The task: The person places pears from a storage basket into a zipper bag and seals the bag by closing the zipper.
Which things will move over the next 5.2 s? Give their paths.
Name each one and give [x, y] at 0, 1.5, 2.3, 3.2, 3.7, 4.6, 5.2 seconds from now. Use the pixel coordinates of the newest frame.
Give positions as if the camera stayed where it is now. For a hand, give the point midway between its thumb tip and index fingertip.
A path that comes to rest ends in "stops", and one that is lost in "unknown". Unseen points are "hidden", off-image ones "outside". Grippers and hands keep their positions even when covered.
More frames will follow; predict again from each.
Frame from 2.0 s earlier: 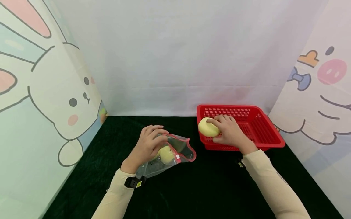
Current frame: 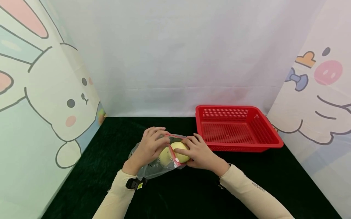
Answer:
clear zipper bag with red seal: [161, 157] [161, 156] [163, 156] [163, 156] [163, 154] [167, 149] [174, 147]
pale yellow pear: [180, 152] [170, 155] [169, 155] [169, 155] [167, 154] [170, 151] [177, 150]
pale yellow pear: [165, 156] [154, 163] [154, 163] [153, 163] [152, 164] [157, 168] [171, 169]
pale yellow pear: hidden hidden hidden hidden hidden [160, 149] [169, 147]
left hand: [168, 146] [165, 144] [165, 143] [165, 143] [163, 143] [160, 138] [160, 134]
right hand: [179, 159] [180, 157] [188, 159] [191, 161] [189, 156] [191, 135] [196, 123]

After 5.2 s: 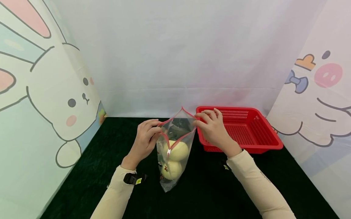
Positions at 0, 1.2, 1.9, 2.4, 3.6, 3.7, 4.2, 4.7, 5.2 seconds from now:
clear zipper bag with red seal: [175, 147] [185, 147] [184, 146] [184, 147] [186, 147] [186, 147] [187, 146] [183, 148] [175, 145]
pale yellow pear: [178, 151] [190, 150] [190, 149] [191, 150] [192, 151] [192, 151] [192, 152] [187, 154] [179, 156]
pale yellow pear: [171, 170] [184, 169] [185, 169] [185, 169] [185, 170] [186, 170] [186, 171] [177, 171] [163, 165]
pale yellow pear: [169, 148] [181, 146] [181, 144] [182, 144] [182, 145] [182, 145] [182, 145] stops
left hand: [161, 134] [168, 135] [181, 155] [179, 155] [180, 155] [180, 155] [180, 156] [169, 152] [148, 142]
right hand: [196, 124] [204, 121] [204, 121] [203, 122] [198, 108] [195, 107] [192, 108] [196, 111] [202, 117]

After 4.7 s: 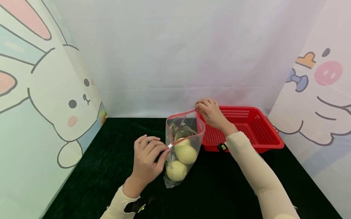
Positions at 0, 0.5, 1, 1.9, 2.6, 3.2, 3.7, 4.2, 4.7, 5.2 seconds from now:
clear zipper bag with red seal: [183, 147] [175, 145] [174, 144] [180, 144] [181, 144] [181, 144] [180, 145] [181, 146] stops
pale yellow pear: [186, 154] [178, 155] [175, 155] [182, 155] [183, 158] [184, 159] [183, 160] stops
pale yellow pear: [177, 171] [163, 165] [160, 160] [166, 159] stops
pale yellow pear: [182, 144] [184, 146] [187, 150] [196, 155] [195, 154] [195, 154] [195, 154] [193, 152] hidden hidden
left hand: [168, 151] [148, 142] [138, 134] [143, 125] [147, 125] [147, 126] [147, 127] [149, 127] [152, 128] [152, 129]
right hand: [196, 110] [202, 117] [210, 125] [220, 122] [217, 121] [202, 121] [178, 121] [162, 124] [156, 128] [157, 128]

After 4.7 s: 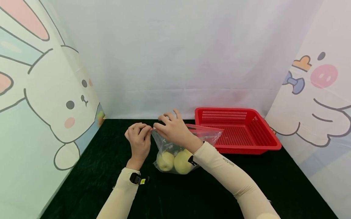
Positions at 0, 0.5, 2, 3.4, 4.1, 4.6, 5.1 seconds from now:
left hand: [151, 129] [151, 130] [146, 130] [145, 132] [145, 132] [144, 131] [143, 128]
right hand: [155, 129] [156, 130] [184, 129] [209, 131] [216, 131] [214, 129] [213, 126]

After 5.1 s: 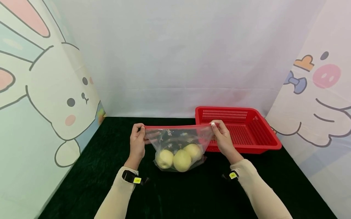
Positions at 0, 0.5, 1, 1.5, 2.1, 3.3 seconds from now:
clear zipper bag with red seal: [179, 147] [176, 146] [175, 142] [175, 139] stops
pale yellow pear: [182, 161] [177, 161] [176, 157] [177, 153] [177, 150] [176, 147]
pale yellow pear: [192, 153] [193, 160] [193, 159] [193, 157] [192, 155] [192, 154]
left hand: [143, 127] [139, 120] [143, 115] [146, 114] [148, 115] [155, 124]
right hand: [213, 125] [209, 120] [203, 114] [199, 112] [198, 112] [201, 112]

